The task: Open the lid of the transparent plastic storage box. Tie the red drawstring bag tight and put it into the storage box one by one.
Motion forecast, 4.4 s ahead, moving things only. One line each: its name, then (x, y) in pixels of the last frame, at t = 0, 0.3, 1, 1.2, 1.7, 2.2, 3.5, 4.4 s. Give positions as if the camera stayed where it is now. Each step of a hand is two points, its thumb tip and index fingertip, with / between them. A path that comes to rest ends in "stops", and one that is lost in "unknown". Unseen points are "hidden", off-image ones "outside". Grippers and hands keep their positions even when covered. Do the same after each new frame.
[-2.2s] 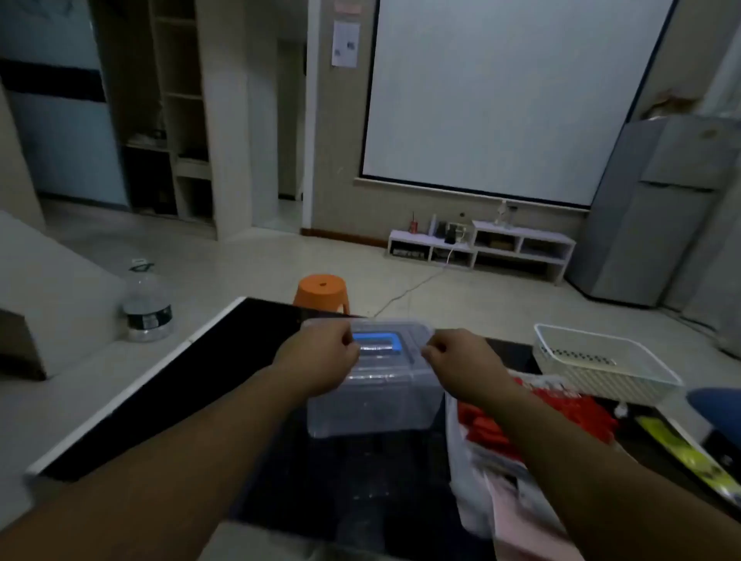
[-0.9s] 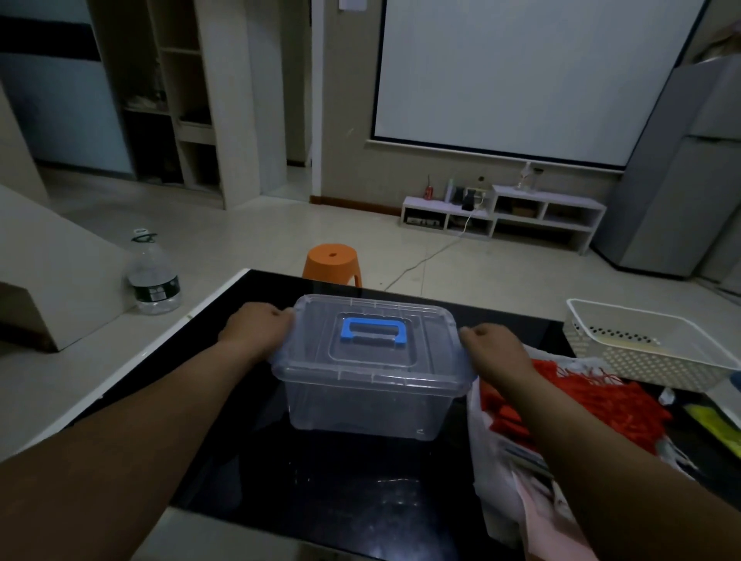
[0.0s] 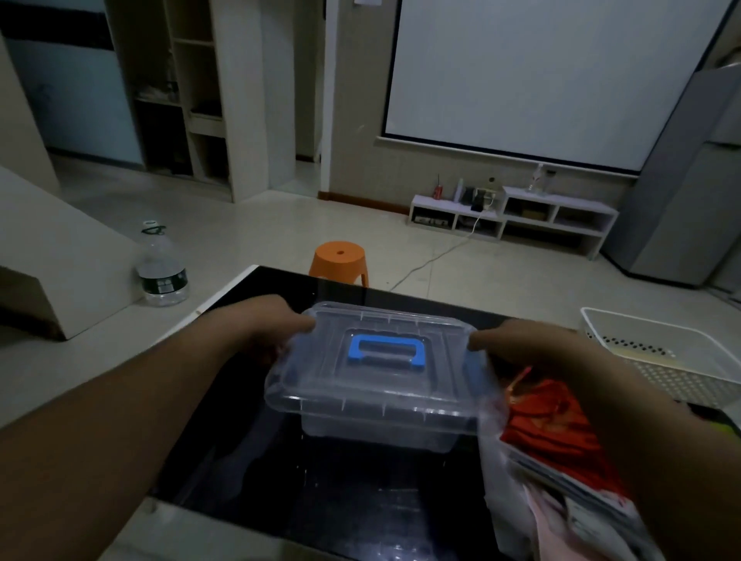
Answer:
clear plastic lid with blue handle: (382, 357) (386, 260) (380, 334) (380, 335) stops
clear plastic storage box: (380, 405) (380, 405) (380, 405) (380, 405) (376, 384) (385, 398) (371, 378) (371, 378)
red drawstring bag with gold emblem: (544, 411) (544, 411) (544, 411) (544, 411) (544, 411) (544, 411) (526, 394) (562, 432)
left hand: (313, 323)/(294, 345) (303, 232)/(298, 258) (332, 306)/(329, 320) (323, 292)/(321, 311) (321, 332)/(321, 328) (317, 359)/(315, 356) (567, 427)/(568, 422) (671, 522)/(685, 499)
right hand: (468, 344)/(485, 366) (479, 245)/(473, 258) (432, 304)/(436, 327) (448, 306)/(452, 332) (460, 351)/(455, 358) (462, 380)/(456, 392) (609, 395)/(593, 386) (619, 442)/(598, 447)

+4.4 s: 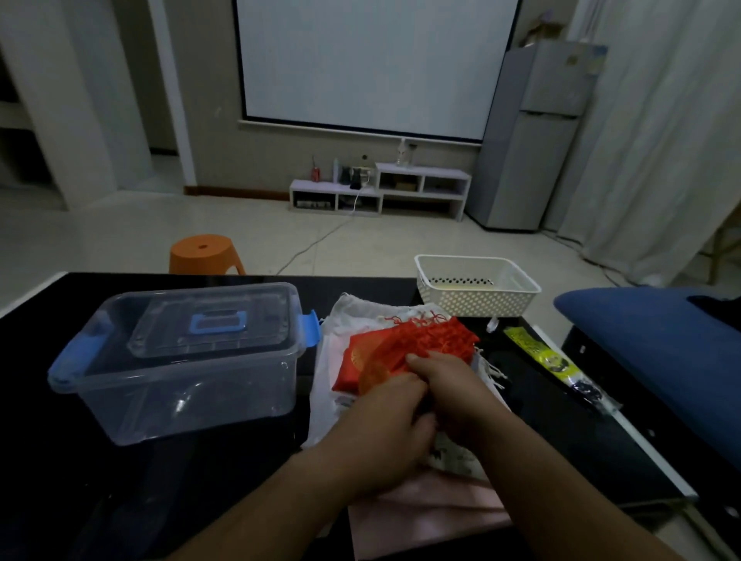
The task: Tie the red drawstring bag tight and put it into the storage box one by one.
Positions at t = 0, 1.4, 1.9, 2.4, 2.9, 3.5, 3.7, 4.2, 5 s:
red drawstring bag with gold emblem: (386, 364) (392, 419) (389, 419) (390, 437) (392, 442) (389, 448) (391, 443) (392, 457) (394, 461)
left hand: (431, 409)/(444, 387) (358, 354)/(378, 361) (331, 354)/(358, 362) (385, 330)/(392, 357) (407, 315)/(416, 357) (416, 383)/(413, 381) (405, 378)/(404, 382) (383, 322)/(399, 345) (397, 375)/(398, 375)
right hand: (406, 357)/(391, 366) (441, 354)/(444, 382) (462, 358)/(474, 385) (444, 332)/(449, 363) (433, 314)/(426, 331) (412, 371)/(407, 380) (407, 372)/(407, 376) (399, 379)/(395, 384) (401, 377)/(399, 392)

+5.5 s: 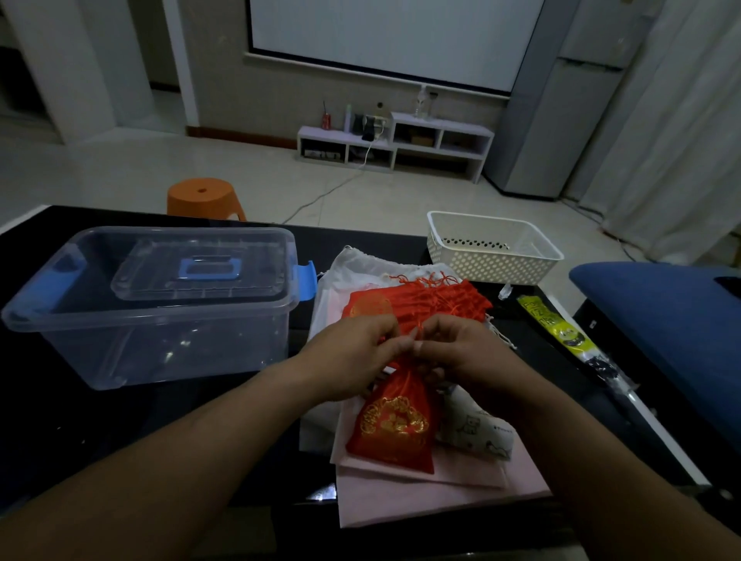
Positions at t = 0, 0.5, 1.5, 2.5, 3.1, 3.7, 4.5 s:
red drawstring bag with gold emblem: (395, 423) (393, 423) (393, 418) (394, 419) (394, 403) (393, 372) (164, 337)
left hand: (413, 337)/(398, 353) (397, 349)/(393, 371) (398, 356)/(394, 364) (401, 360)/(398, 365) (388, 354)/(379, 363) (384, 332)/(384, 334) (63, 210)/(50, 215)
right hand: (412, 350)/(411, 346) (402, 348)/(402, 348) (404, 351)/(406, 347) (407, 352)/(407, 350) (426, 343)/(424, 350) (394, 324)/(390, 316) (155, 227)/(169, 222)

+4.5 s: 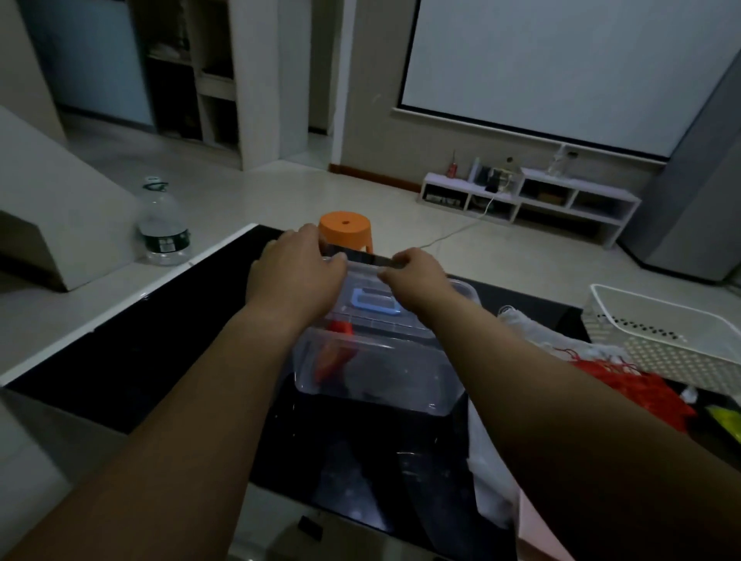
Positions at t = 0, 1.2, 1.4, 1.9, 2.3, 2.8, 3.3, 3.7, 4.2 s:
red drawstring bag with gold emblem: hidden (582, 387) (597, 398) (630, 433) (597, 485) (562, 498) (590, 512) (584, 505) (620, 523)
left hand: (341, 250)/(324, 250) (587, 430)/(585, 399) (594, 418)/(591, 409) (641, 432)/(640, 430) (604, 403)/(625, 423) (559, 416)/(556, 420) (538, 420)/(551, 422) (500, 423)/(518, 417) (666, 420)/(680, 431)
right hand: (379, 268)/(387, 265) (652, 389)/(646, 415) (634, 405)/(629, 442) (631, 408)/(637, 421) (647, 438)/(649, 440) (618, 440)/(633, 471) (667, 456)/(685, 492) (692, 478)/(704, 513) (660, 392)/(672, 434)

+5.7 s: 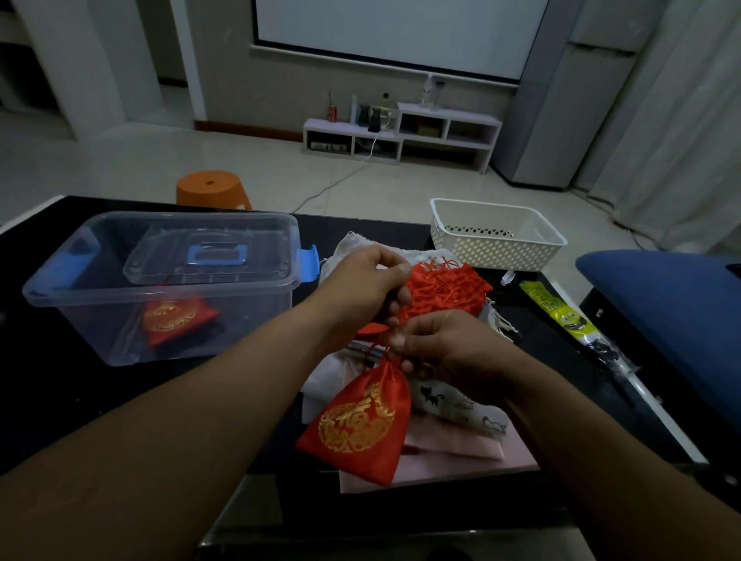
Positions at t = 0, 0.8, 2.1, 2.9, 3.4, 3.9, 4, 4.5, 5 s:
red drawstring bag with gold emblem: (360, 423) (384, 412) (411, 414) (410, 400) (404, 397) (412, 401) (414, 398) (411, 370) (397, 355)
left hand: (406, 266)/(408, 270) (396, 332)/(385, 341) (398, 343)/(388, 349) (402, 329)/(400, 335) (392, 330)/(396, 330) (396, 332)/(388, 335) (396, 328)/(388, 334) (382, 321)/(379, 330) (389, 318)/(397, 319)
right hand: (392, 345)/(392, 355) (407, 334)/(406, 342) (407, 339)/(402, 335) (410, 323)/(406, 326) (403, 318)/(398, 319) (406, 318)/(404, 319) (408, 316)/(406, 316) (429, 306)/(425, 307) (413, 293)/(407, 296)

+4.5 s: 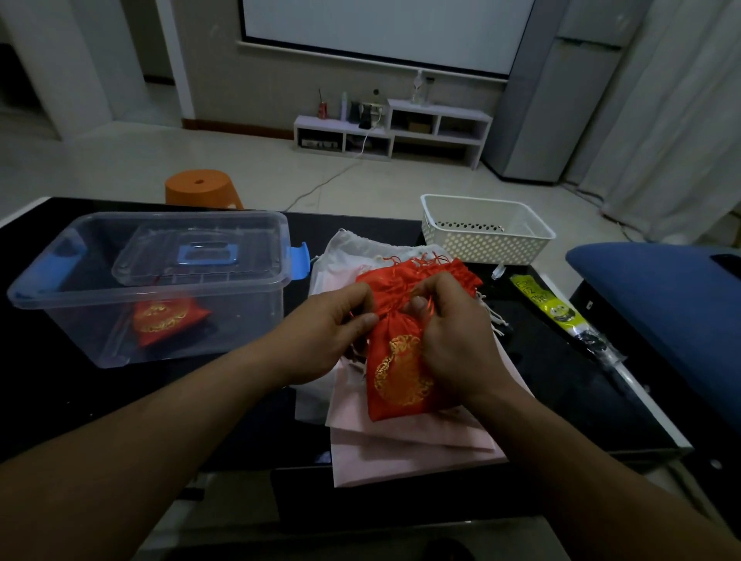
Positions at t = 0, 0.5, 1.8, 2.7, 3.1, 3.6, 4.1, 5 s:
red drawstring bag with gold emblem: (402, 364) (388, 350) (248, 314) stops
red drawstring bag with gold emblem: (361, 297) (361, 297) (361, 297) (401, 297) (380, 355) (377, 359) (388, 350) (388, 371)
left hand: (373, 317)/(369, 325) (379, 314)/(387, 314) (293, 213)/(300, 216) (386, 268)/(383, 273) (366, 321)/(375, 319) (346, 284)/(372, 294) (349, 284)/(354, 286) (424, 271)/(437, 274)
right hand: (419, 301)/(415, 302) (403, 289)/(397, 292) (379, 251)/(374, 253) (439, 275)/(429, 289) (405, 293)/(390, 307) (436, 286)/(404, 302) (474, 294)/(430, 299) (416, 224)/(394, 235)

